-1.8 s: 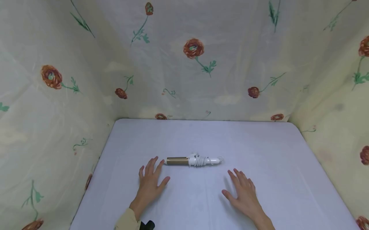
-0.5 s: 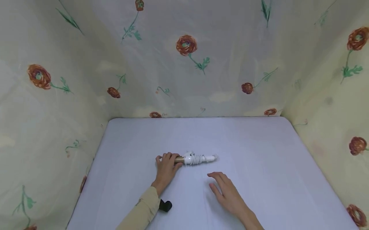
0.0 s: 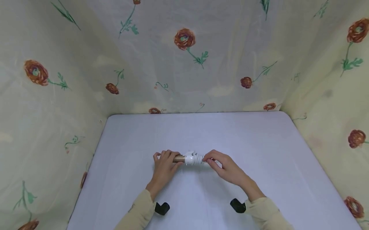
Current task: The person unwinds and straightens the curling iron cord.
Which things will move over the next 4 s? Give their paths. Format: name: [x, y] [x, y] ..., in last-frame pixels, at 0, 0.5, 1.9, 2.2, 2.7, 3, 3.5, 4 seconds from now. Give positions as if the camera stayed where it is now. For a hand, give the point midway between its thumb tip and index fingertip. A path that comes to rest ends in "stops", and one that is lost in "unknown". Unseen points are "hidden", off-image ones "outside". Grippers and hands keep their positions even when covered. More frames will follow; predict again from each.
white and gold curling iron: [188, 159] [191, 164] [193, 170] [194, 169] [192, 168] [190, 166] [184, 162] [188, 160]
white power cord with plug: [196, 158] [201, 164] [203, 169] [204, 169] [202, 168] [200, 167] [194, 161] [196, 161]
left hand: [189, 155] [191, 159] [193, 164] [194, 164] [192, 163] [191, 161] [186, 158] [188, 156]
right hand: [210, 158] [202, 152] [205, 159] [206, 159] [204, 158] [202, 156] [199, 152] [202, 152]

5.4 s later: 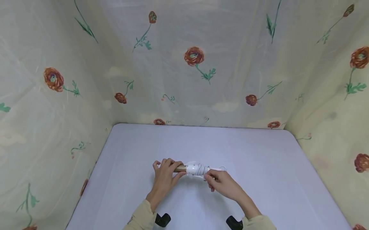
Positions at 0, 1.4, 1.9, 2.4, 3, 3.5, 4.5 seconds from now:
white and gold curling iron: [191, 169] [189, 164] [187, 163] [186, 163] [186, 165] [186, 167] [186, 170]
left hand: [192, 165] [189, 160] [187, 159] [186, 159] [186, 161] [186, 162] [186, 165]
right hand: [210, 175] [203, 182] [203, 182] [204, 181] [206, 177] [208, 175] [213, 165]

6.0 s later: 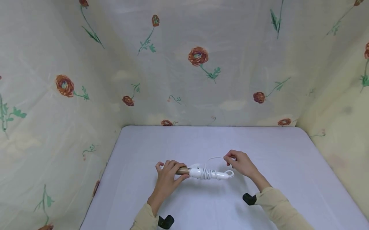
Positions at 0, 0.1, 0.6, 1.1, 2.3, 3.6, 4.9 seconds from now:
right hand: [229, 155] [229, 155] [231, 152] [233, 151] [233, 156] [227, 188] [222, 189]

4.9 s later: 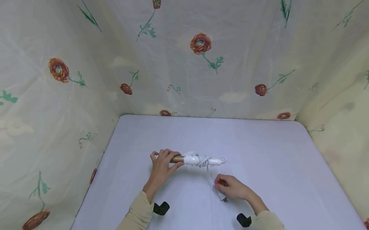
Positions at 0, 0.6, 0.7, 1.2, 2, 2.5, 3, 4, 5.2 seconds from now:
right hand: [219, 180] [215, 165] [216, 166] [222, 163] [226, 155] [228, 154] [227, 153] [223, 163] [211, 168]

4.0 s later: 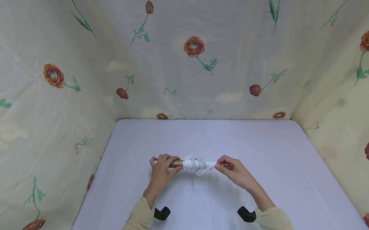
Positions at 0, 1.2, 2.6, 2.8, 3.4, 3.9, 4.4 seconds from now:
right hand: [220, 163] [209, 170] [210, 165] [213, 163] [217, 155] [219, 151] [219, 149]

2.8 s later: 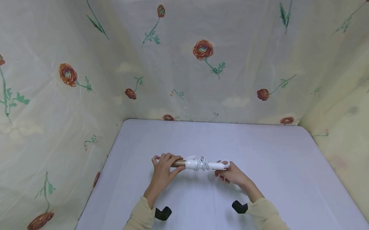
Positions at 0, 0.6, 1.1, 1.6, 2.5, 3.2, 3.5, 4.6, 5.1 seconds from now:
right hand: [218, 166] [222, 158] [224, 154] [225, 152] [221, 162] [217, 173] [217, 176] [215, 184] [213, 185]

